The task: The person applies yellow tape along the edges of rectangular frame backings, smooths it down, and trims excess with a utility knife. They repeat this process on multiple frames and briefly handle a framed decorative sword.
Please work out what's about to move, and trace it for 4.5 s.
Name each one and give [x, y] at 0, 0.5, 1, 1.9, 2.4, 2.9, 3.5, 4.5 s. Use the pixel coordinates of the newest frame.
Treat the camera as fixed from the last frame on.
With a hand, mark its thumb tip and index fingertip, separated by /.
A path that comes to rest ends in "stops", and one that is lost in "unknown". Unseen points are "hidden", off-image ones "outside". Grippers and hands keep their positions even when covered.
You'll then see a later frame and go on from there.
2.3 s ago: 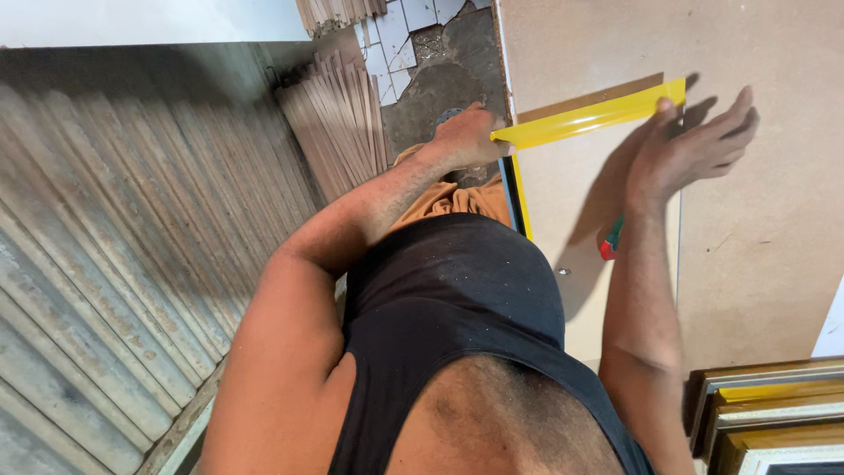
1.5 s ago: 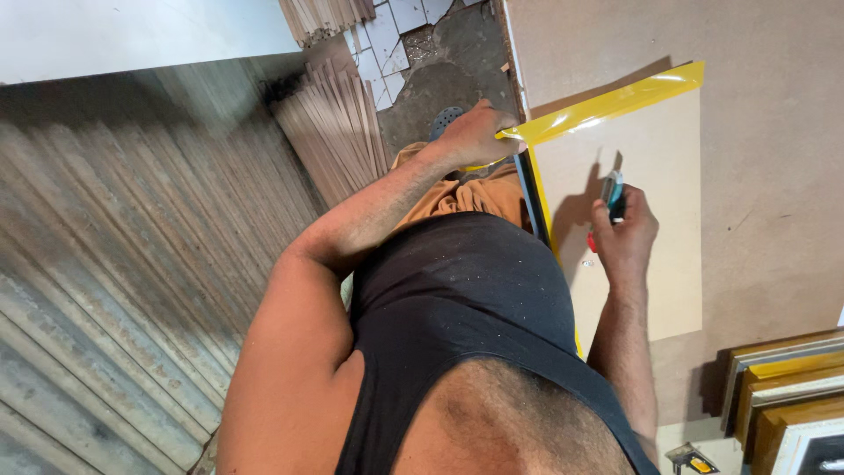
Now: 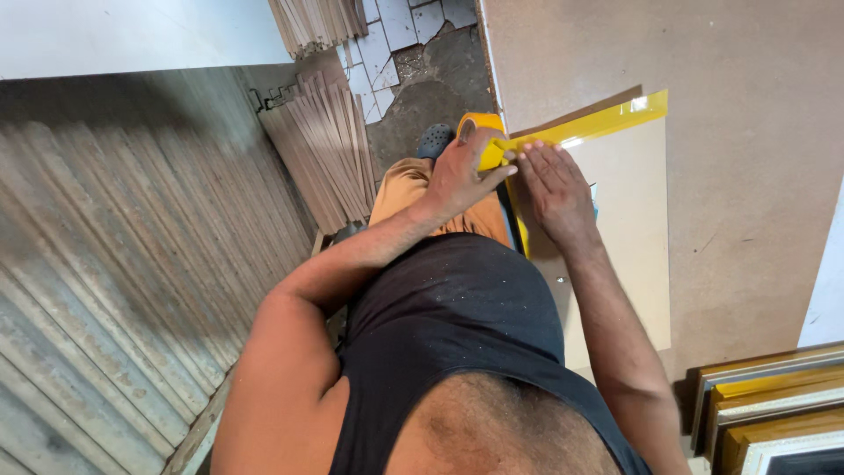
yellow tape roll: [481, 140] [482, 144] [481, 143] [481, 143] [514, 148] [636, 297] [660, 169] [660, 168]
left hand: [511, 170]/[498, 139] [518, 169]/[506, 148] [516, 167]/[501, 145] [516, 165]/[497, 140] [537, 178]/[532, 155] [633, 325]/[641, 309] [642, 203]/[656, 177] [651, 191]/[658, 181]
right hand: [532, 180]/[523, 155] [632, 135]/[630, 122] [631, 123]/[630, 115] [530, 160]/[531, 155] [571, 217]/[593, 200] [636, 318]/[639, 319] [653, 352]/[649, 357] [673, 344]/[675, 353]

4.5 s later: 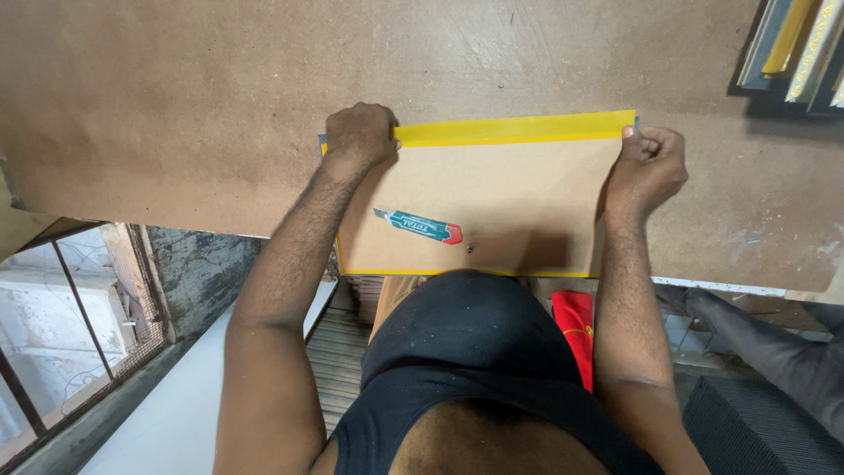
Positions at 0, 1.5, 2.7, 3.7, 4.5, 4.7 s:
yellow tape roll: [376, 136] [294, 139] [306, 137] [307, 136] [272, 108] [244, 126]
teal and red utility knife: [419, 226] [419, 226] [419, 226] [336, 193] [361, 211] [370, 208]
left hand: [396, 146]/[394, 133] [317, 149]/[314, 144] [323, 150]/[316, 139] [319, 141]/[313, 140] [282, 116]/[280, 105] [244, 111]/[257, 107]
right hand: [635, 131]/[648, 133] [588, 166]/[593, 165] [291, 189]/[352, 137] [322, 193]/[342, 188] [347, 213]/[366, 206] [360, 193]/[366, 165]

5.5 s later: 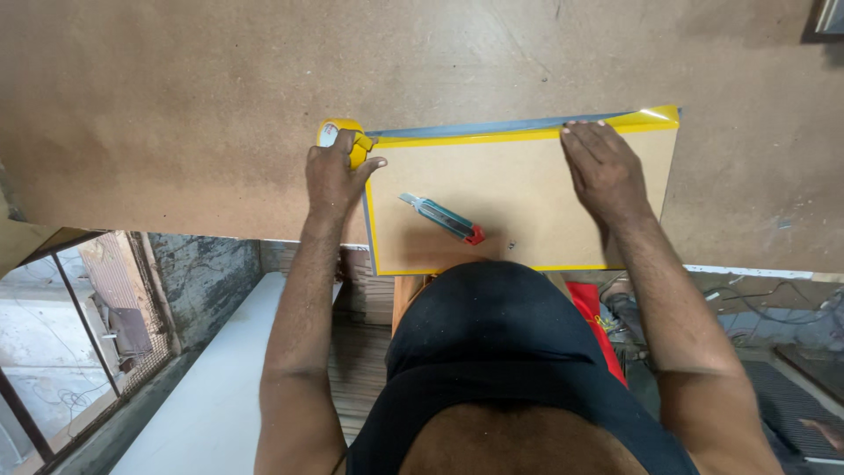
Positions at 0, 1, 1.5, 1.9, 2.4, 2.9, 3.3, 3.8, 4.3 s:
gray picture frame with tan backing: [514, 195] [514, 195] [525, 196] [530, 195] [535, 203] stops
yellow tape roll: [343, 141] [340, 141] [338, 136] [340, 140] [556, 276] [641, 308] [601, 323] [597, 306] [592, 310]
left hand: [385, 164]/[357, 139] [383, 160]/[353, 128] [387, 156]/[355, 130] [386, 148]/[351, 120] [572, 284]/[566, 261] [671, 303]/[652, 276] [618, 308]/[603, 296] [605, 288]/[596, 287] [598, 289]/[596, 288]
right hand: [568, 147]/[565, 132] [420, 155]/[397, 141] [638, 130]/[644, 121] [658, 214]/[673, 210] [608, 262]/[612, 242] [651, 284]/[655, 279] [670, 156]/[674, 152] [645, 142]/[647, 139] [642, 140]/[647, 135]

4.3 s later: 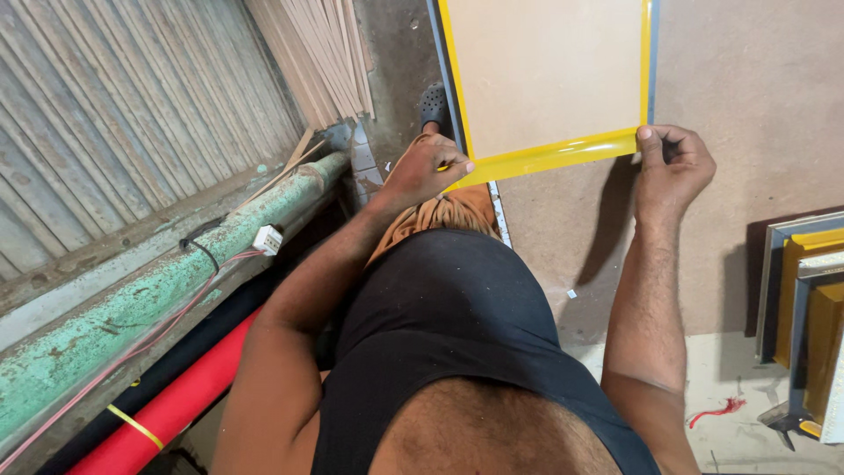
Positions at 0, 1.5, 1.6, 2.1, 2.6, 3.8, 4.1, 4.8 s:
yellow tape roll: [442, 174] [470, 170] [468, 168] [469, 172] [412, 152] [492, 102] [489, 104] [484, 101]
teal and red utility knife: hidden hidden [534, 35] [490, 196] [680, 189] [698, 190] stops
left hand: [470, 167]/[466, 168] [482, 167]/[480, 162] [482, 167]/[480, 162] [477, 166]/[482, 160] [434, 150]/[424, 129] [496, 144]/[518, 132] [494, 145]/[514, 134] [476, 161]/[503, 131]

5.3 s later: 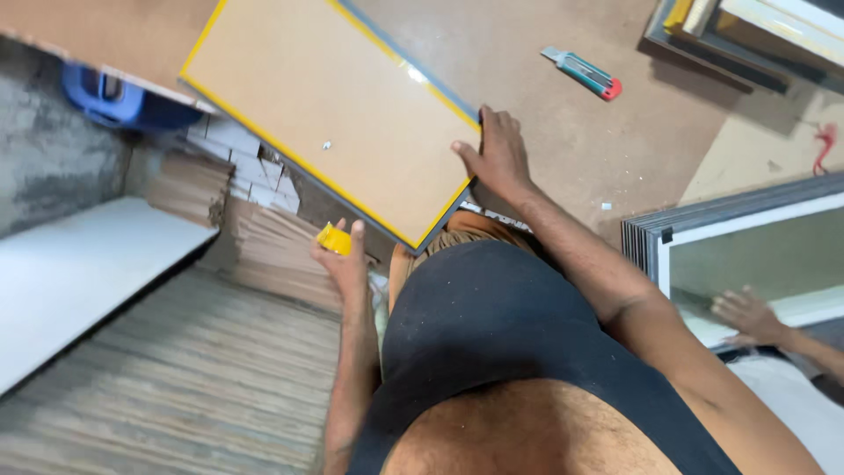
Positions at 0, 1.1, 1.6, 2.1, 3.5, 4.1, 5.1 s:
gray picture frame with tan backing: [336, 106] outside outside [726, 47] stops
yellow tape roll: [335, 240] outside outside [682, 168] outside outside outside
teal and red utility knife: [583, 74] [583, 74] [583, 74] [583, 74] [542, 237] [526, 323] [729, 391]
left hand: [361, 226]/[328, 228] outside outside [682, 182]/[696, 160] [534, 247]/[546, 229] [513, 328]/[527, 320] [719, 399]/[720, 380]
right hand: [458, 147]/[482, 112] outside outside [722, 189]/[738, 172] outside outside outside

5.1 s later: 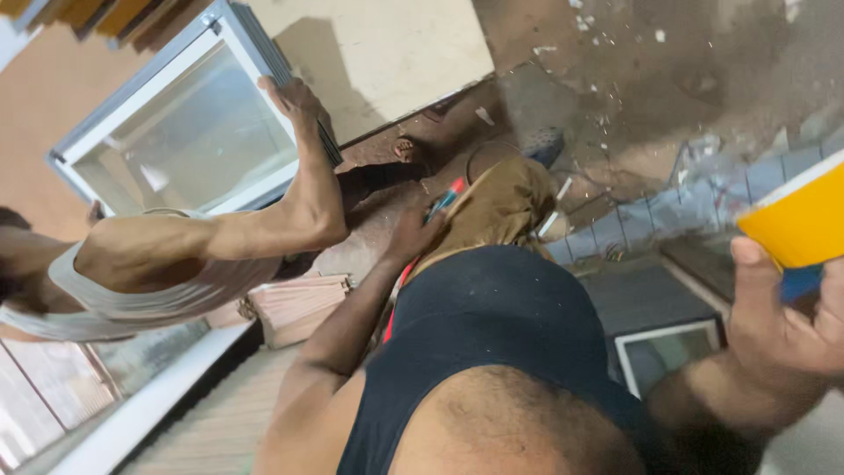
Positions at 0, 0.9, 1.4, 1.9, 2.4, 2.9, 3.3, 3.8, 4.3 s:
yellow tape roll: [798, 218] outside outside outside outside outside outside outside outside
teal and red utility knife: [444, 202] outside outside outside outside hidden hidden hidden hidden
left hand: [438, 217]/[440, 197] [384, 4]/outside outside outside outside outside outside outside outside
right hand: [744, 251]/[778, 227] outside outside outside outside outside outside outside outside

